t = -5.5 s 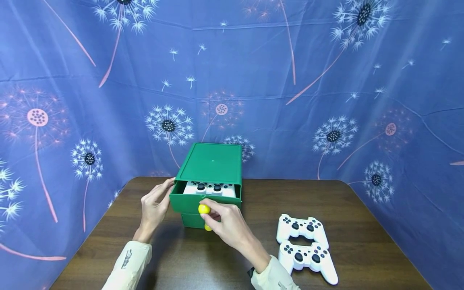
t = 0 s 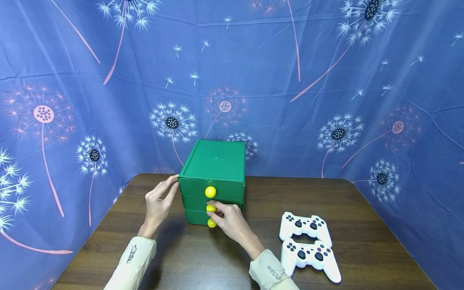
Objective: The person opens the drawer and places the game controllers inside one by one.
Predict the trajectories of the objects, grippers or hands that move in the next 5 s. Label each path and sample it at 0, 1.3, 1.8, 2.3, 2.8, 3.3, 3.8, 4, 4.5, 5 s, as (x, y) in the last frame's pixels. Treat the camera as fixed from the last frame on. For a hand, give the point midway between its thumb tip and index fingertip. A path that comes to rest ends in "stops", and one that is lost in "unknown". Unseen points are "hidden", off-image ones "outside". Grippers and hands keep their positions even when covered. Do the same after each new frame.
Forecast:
green drawer with yellow knob: (212, 205) (210, 215) (210, 219) (209, 222) (209, 226) (208, 230) (206, 234) (206, 235) (205, 237) (205, 239)
right hand: (210, 212) (208, 225) (207, 231) (206, 234) (205, 238) (205, 242) (203, 247) (202, 249) (202, 252) (202, 253)

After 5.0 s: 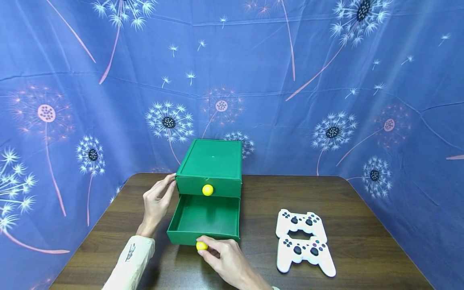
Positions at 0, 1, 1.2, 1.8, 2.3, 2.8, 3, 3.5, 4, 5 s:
right hand: (200, 250) (201, 253) (201, 255) (213, 258) (238, 252) (266, 241) (278, 238) (306, 235) (322, 231) (330, 226)

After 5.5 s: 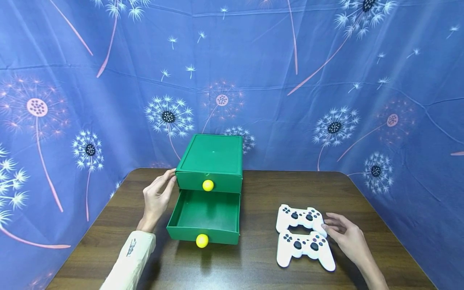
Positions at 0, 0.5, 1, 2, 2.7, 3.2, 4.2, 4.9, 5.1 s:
right hand: (332, 222) (329, 222) (327, 224) (325, 222) (324, 221) (327, 221) (328, 220) (325, 218) (323, 217)

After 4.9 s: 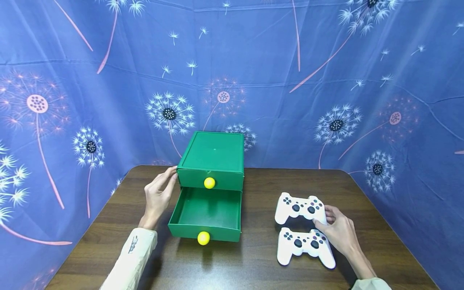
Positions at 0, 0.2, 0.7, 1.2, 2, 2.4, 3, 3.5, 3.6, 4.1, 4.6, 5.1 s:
white game controller: (302, 206) (300, 206) (293, 206) (281, 204) (258, 201) (247, 200) (235, 200) (226, 200) (224, 200) (219, 201) (216, 202) (213, 206)
right hand: (327, 216) (325, 216) (317, 213) (305, 211) (282, 207) (273, 205) (261, 205) (252, 206) (250, 206) (244, 206) (242, 207) (237, 209)

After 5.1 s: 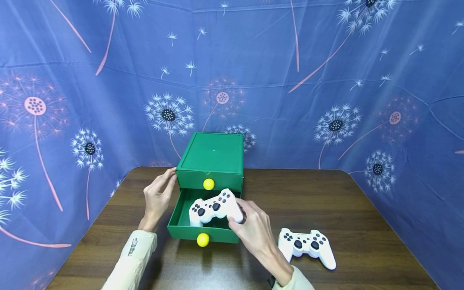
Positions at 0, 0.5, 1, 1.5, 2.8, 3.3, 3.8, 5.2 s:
right hand: (237, 210) (234, 210) (233, 211) (233, 212) (224, 223) (210, 244) (205, 247) (201, 243)

